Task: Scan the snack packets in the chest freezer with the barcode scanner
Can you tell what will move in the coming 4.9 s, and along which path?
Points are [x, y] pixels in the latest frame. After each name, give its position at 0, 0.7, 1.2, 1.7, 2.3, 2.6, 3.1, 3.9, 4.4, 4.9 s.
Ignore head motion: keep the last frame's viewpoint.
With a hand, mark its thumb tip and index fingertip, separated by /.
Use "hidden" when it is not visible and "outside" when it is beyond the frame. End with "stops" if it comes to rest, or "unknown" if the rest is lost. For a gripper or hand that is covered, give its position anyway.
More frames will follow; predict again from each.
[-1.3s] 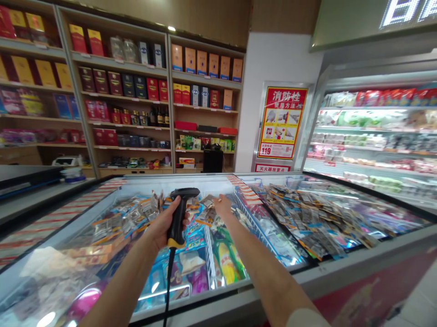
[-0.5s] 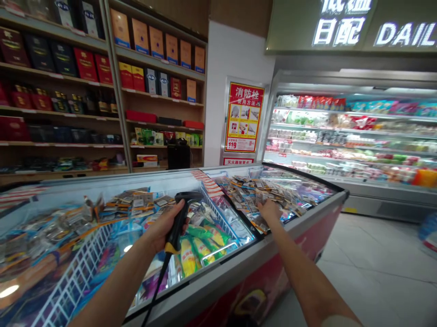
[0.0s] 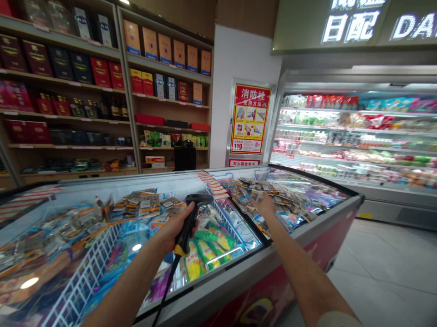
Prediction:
black and yellow barcode scanner: [190, 222] [173, 223] [183, 221] [186, 217] [139, 221] [144, 232] [137, 233] [96, 239] [187, 204] [310, 206]
orange-edged snack packet: [257, 194] [217, 192] [217, 191] [211, 192] [183, 192] [181, 190] [176, 194] [146, 206] hidden hidden
left hand: [194, 204]/[197, 214] [178, 205]/[183, 215] [186, 202]/[193, 214] [188, 198]/[196, 208] [143, 202]/[152, 211] [147, 210]/[155, 221] [138, 210]/[148, 221] [102, 216]/[113, 226] [196, 207]/[195, 201] [268, 214]/[263, 212]
right hand: [252, 200]/[261, 193] [216, 204]/[219, 193] [215, 202]/[219, 195] [208, 202]/[212, 192] [182, 203]/[185, 195] [177, 204]/[182, 195] [172, 205]/[175, 196] [148, 206]/[156, 198] [191, 203]/[185, 206] [309, 198]/[304, 197]

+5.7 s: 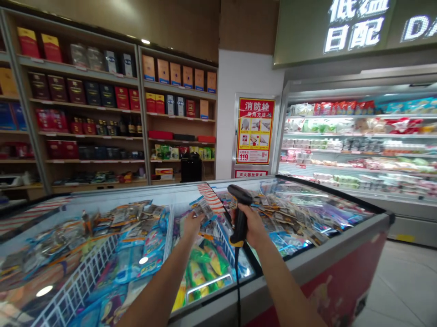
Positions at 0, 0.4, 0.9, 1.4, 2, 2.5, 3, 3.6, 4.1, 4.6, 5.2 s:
black and yellow barcode scanner: [240, 213] [205, 236] [211, 236] [234, 231] [231, 232] [228, 238] [224, 242] [224, 243] [256, 223] [260, 222] [223, 236]
blue-edged snack packet: [201, 210] [176, 204] [173, 204] [153, 214] [141, 225] [141, 225] [141, 225] [141, 225] hidden hidden hidden
orange-edged snack packet: hidden hidden hidden hidden hidden [182, 209] [180, 209] [180, 211] [168, 215] [154, 220] hidden
orange-edged snack packet: hidden hidden hidden hidden hidden hidden hidden hidden hidden [233, 213] [191, 214]
left hand: [206, 214]/[204, 213] [175, 210]/[174, 204] [171, 211]/[171, 203] [150, 221]/[154, 212] [173, 214]/[171, 208] [179, 217]/[180, 206] [175, 218]/[178, 206] [172, 220]/[177, 205] unknown
right hand: [239, 204]/[238, 207] [201, 221]/[200, 230] [208, 223]/[205, 231] [232, 220]/[227, 220] [229, 220]/[223, 221] [225, 224]/[220, 232] [221, 227]/[216, 232] [220, 228]/[216, 234] [252, 212]/[251, 216] [260, 214]/[255, 215] [223, 222]/[218, 228]

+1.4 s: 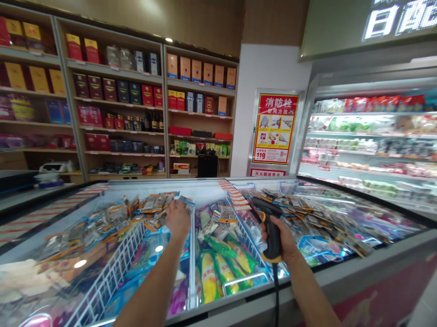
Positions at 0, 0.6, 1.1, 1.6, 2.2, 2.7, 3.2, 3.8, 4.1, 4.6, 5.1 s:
black and yellow barcode scanner: [271, 228] [268, 229] [264, 235] [262, 239] [261, 239] [294, 222] [296, 222] [260, 232] [257, 233] [273, 226] [291, 225]
blue-edged snack packet: [184, 204] [174, 213] [174, 213] [174, 213] [174, 213] hidden hidden hidden hidden hidden hidden
orange-edged snack packet: hidden hidden [209, 202] [207, 202] [208, 204] [198, 206] [186, 210] hidden hidden hidden hidden
orange-edged snack packet: hidden hidden hidden hidden hidden hidden [263, 211] [222, 208] [214, 208] [201, 210] [192, 212]
left hand: [183, 211]/[185, 202] [203, 206]/[200, 201] [208, 210]/[208, 199] [205, 211]/[207, 199] [202, 211]/[205, 198] unknown
right hand: [269, 217]/[261, 217] [266, 217]/[258, 217] [261, 220]/[255, 228] [259, 223]/[252, 228] [257, 224]/[252, 230] [290, 211]/[287, 215] [298, 214]/[290, 214] [260, 218]/[254, 224] [256, 219]/[250, 224] [272, 215]/[266, 218] [292, 215]/[285, 218]

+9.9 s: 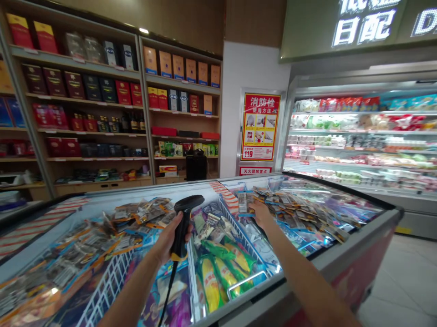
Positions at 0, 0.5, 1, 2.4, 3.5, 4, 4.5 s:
black and yellow barcode scanner: [182, 226] [192, 235] [185, 233] [143, 229] [188, 238] [195, 237] [198, 240]
blue-edged snack packet: [259, 205] [233, 202] [232, 202] hidden hidden hidden hidden
left hand: [186, 212]/[190, 222] [197, 222]/[201, 234] [187, 216]/[195, 225] [156, 216]/[151, 228] [192, 220]/[200, 229] [196, 217]/[205, 230] [198, 220]/[208, 232]

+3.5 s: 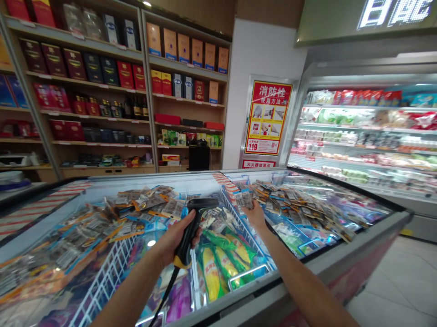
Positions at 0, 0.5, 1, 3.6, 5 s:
black and yellow barcode scanner: [190, 230] [198, 229] [201, 232] [123, 233] hidden
left hand: [195, 211]/[203, 221] [200, 209]/[209, 222] [202, 212]/[212, 225] [138, 214]/[136, 229] unknown

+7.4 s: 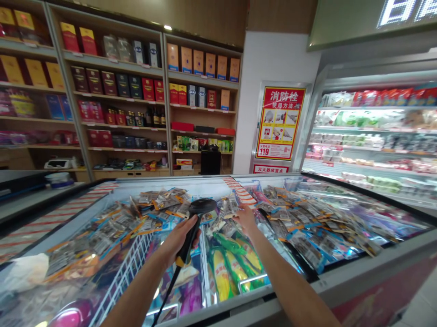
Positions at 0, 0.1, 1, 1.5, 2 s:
black and yellow barcode scanner: [193, 229] [196, 232] [202, 240] [187, 229] [178, 228]
clear brown snack packet: [230, 208] [231, 204] [238, 199] [235, 201] [226, 212]
left hand: [199, 215]/[199, 227] [202, 217]/[203, 228] [204, 219]/[215, 230] [192, 212]/[197, 224] [182, 213]/[187, 225]
right hand: [236, 211]/[238, 206] [236, 210]/[238, 203] [242, 211]/[247, 200] [240, 211]/[245, 200] [236, 206]/[230, 205]

